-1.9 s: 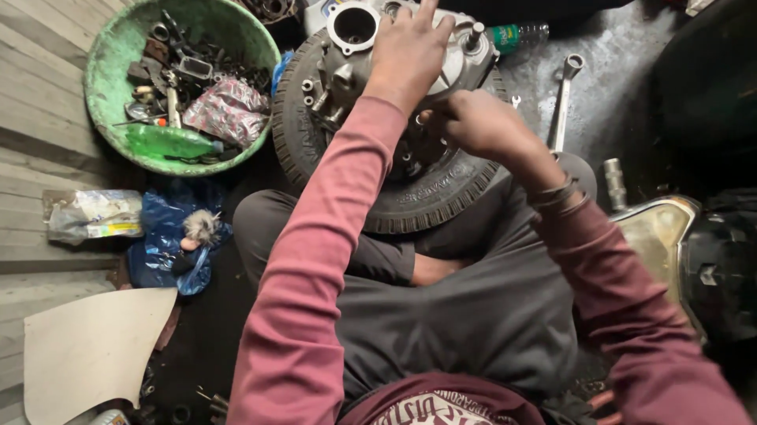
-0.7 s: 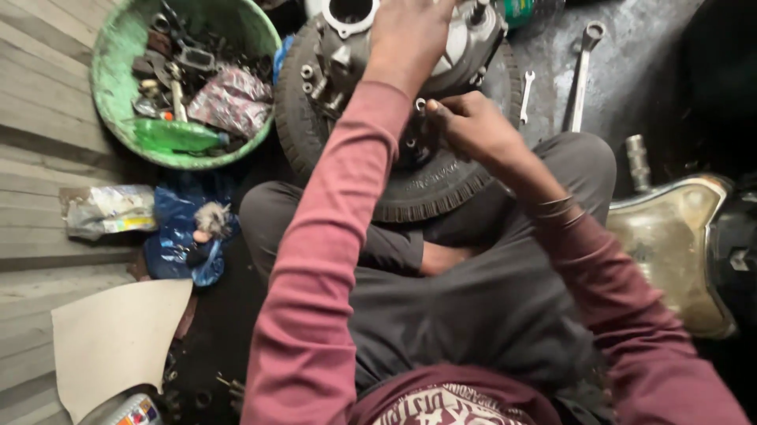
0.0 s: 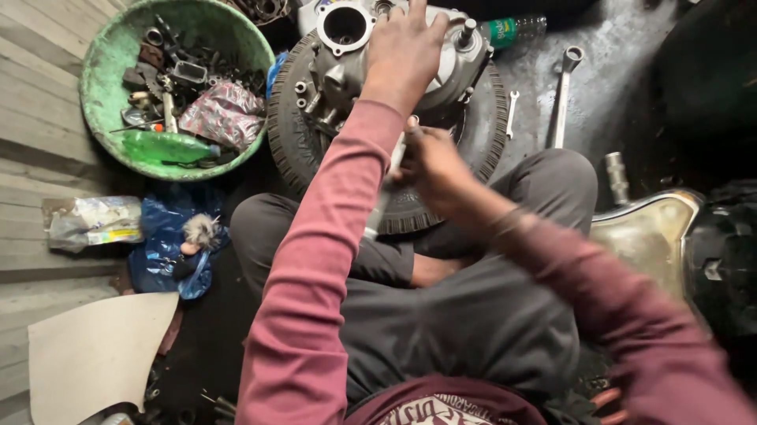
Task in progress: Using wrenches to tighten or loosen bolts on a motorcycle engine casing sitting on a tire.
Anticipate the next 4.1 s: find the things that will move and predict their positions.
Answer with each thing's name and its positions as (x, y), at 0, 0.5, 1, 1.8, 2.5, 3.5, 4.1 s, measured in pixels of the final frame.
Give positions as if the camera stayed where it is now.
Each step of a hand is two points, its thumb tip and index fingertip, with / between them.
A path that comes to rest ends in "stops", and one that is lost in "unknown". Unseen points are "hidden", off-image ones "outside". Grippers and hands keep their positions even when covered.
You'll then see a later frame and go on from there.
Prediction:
long double-ended ring wrench: (392, 177) (357, 134) (463, 213) (449, 219) (446, 216) (458, 191) (492, 142)
left hand: (433, 36)/(437, 24) (430, 30)/(440, 13) (426, 29)/(436, 10) (422, 30)/(430, 9) (422, 24)/(433, 4) (419, 33)/outside (423, 31)/outside
right hand: (411, 118)/(395, 144) (382, 114)/(372, 111) (486, 182)/(472, 182) (470, 186)/(456, 190) (467, 183)/(453, 188) (458, 138)/(440, 149) (441, 107)/(440, 135)

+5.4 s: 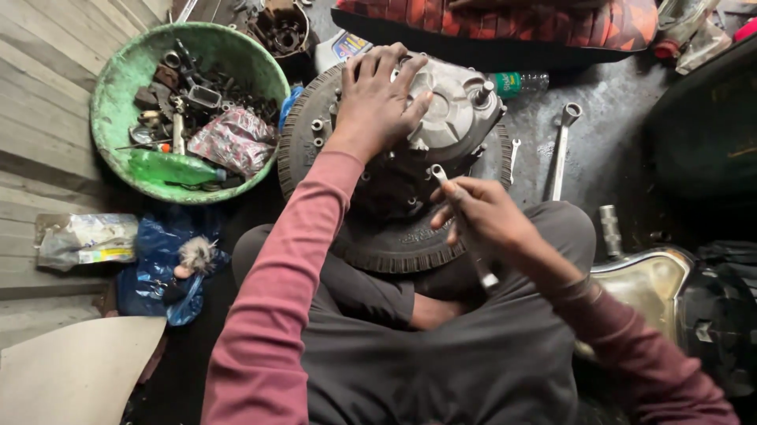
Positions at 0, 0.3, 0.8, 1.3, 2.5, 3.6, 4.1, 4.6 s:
long double-ended ring wrench: (464, 227) (493, 206) (485, 210) (387, 189) (458, 238) (388, 213) (313, 144) (401, 213)
left hand: (429, 97)/(422, 58) (429, 99)/(422, 59) (429, 100)/(421, 61) (428, 102)/(421, 64) (434, 99)/(418, 49) (336, 194)/(313, 171) (344, 192)/(311, 168) (347, 190)/(309, 164)
right hand: (451, 181)/(436, 196) (447, 176)/(445, 193) (442, 180)/(456, 205) (404, 175)/(390, 179) (444, 186)/(437, 208) (375, 169)/(363, 185) (347, 143)/(327, 135) (385, 174)/(377, 192)

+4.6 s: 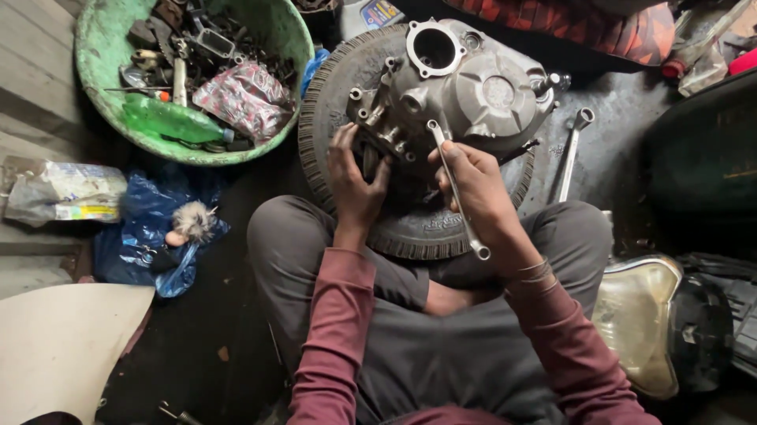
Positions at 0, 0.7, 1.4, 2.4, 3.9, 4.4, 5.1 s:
long double-ended ring wrench: (458, 189) (352, 143) (526, 327) (523, 334) hidden hidden outside
left hand: (388, 160)/(354, 126) (380, 153)/(349, 124) (432, 131)/(427, 106) (445, 121)/(433, 93) (439, 101)/(416, 90) (436, 103)/(426, 81) (444, 118)/(450, 103)
right hand: (448, 146)/(432, 164) (385, 124)/(367, 120) (535, 290)/(519, 291) (527, 295)/(509, 296) outside outside outside

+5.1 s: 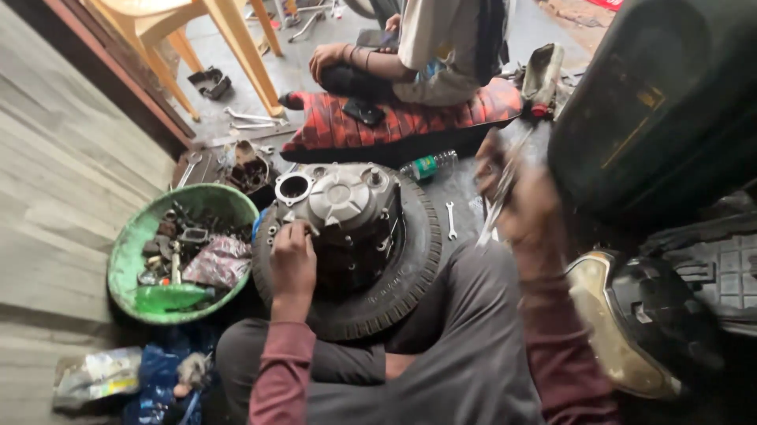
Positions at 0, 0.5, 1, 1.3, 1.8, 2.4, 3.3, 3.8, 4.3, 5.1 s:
long double-ended ring wrench: (504, 189) (433, 290) (440, 292) (440, 291) (439, 292) (439, 293) (438, 295) (438, 296) (436, 296) (425, 312)
left hand: (308, 237)/(305, 228) (298, 262)/(308, 240) (309, 261)/(308, 246) (305, 253)/(300, 244) (303, 254)/(297, 251) (301, 262)/(303, 255) (298, 269)/(307, 254) (309, 257)/(307, 244) (303, 259)/(308, 251) (300, 277)/(304, 261)
right hand: (515, 144)/(490, 145) (433, 254)/(419, 256) (439, 260)/(426, 261) (438, 260)/(425, 263) (437, 261)/(424, 263) (441, 259)/(431, 260) (439, 260)/(428, 262) (439, 262)/(427, 265) (436, 261)/(424, 265) (422, 275)/(410, 282)

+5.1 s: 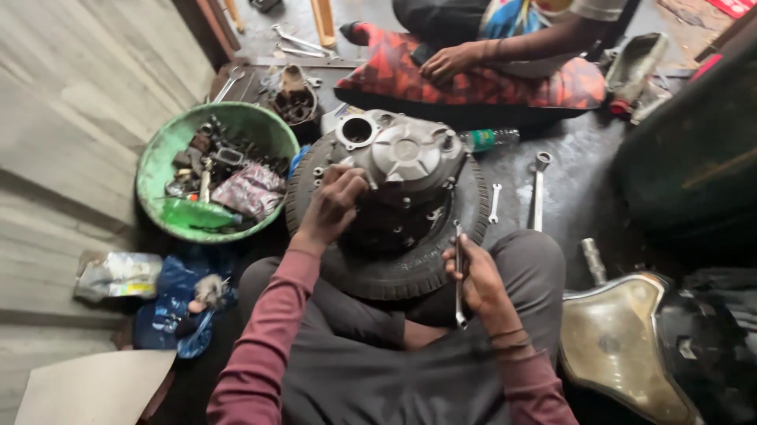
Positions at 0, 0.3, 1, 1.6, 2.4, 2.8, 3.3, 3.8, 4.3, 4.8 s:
long double-ended ring wrench: (459, 275) (408, 262) (396, 233) (389, 222) (319, 201) (378, 231) (338, 227) (317, 190) (464, 307) (458, 312)
left hand: (349, 207)/(359, 191) (355, 189)/(357, 184) (358, 187)/(349, 185) (343, 196)/(339, 185) (335, 214)/(325, 192) (347, 209)/(318, 186) (342, 209)/(317, 188) (340, 208)/(318, 186) (360, 186)/(348, 177) (363, 179)/(357, 180)
right hand: (466, 237)/(450, 241) (401, 227)/(385, 223) (385, 204)/(380, 201) (380, 196)/(376, 201) (345, 193)/(332, 195) (371, 206)/(366, 220) (347, 203)/(337, 207) (335, 186)/(328, 182) (468, 295)/(456, 297) (459, 291)/(447, 296)

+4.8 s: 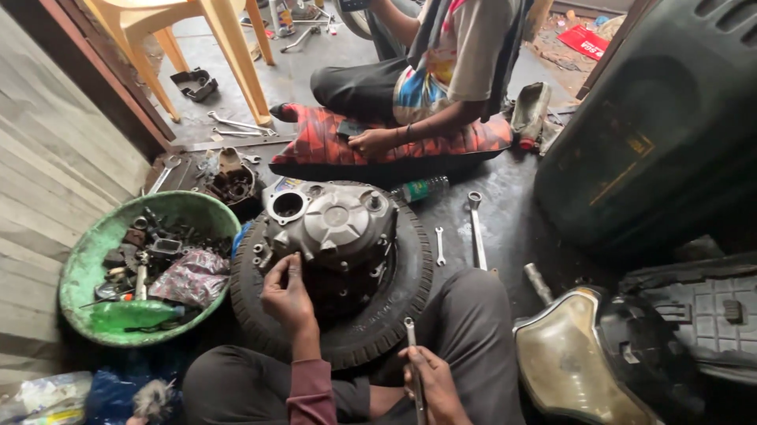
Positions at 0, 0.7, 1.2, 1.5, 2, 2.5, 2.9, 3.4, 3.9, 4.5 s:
long double-ended ring wrench: (416, 372) (415, 379) (416, 386) (419, 386) (417, 378) (417, 392) (394, 388) (335, 292) (270, 272) (330, 308)
left hand: (297, 256)/(292, 258) (296, 254)/(282, 255) (296, 254)/(292, 258) (295, 253)/(291, 256) (293, 251)/(269, 256) (297, 253)/(264, 241) (303, 256)/(277, 231) (302, 291)/(292, 272) (276, 298)/(277, 283) (288, 292)/(274, 282)
right hand: (413, 350)/(403, 357) (411, 352)/(398, 360) (411, 355)/(399, 363) (413, 355)/(401, 363) (414, 350)/(402, 358) (404, 360)/(392, 370) (380, 361)/(368, 367) (323, 274)/(316, 282) (289, 264)/(280, 262) (319, 278)/(312, 288)

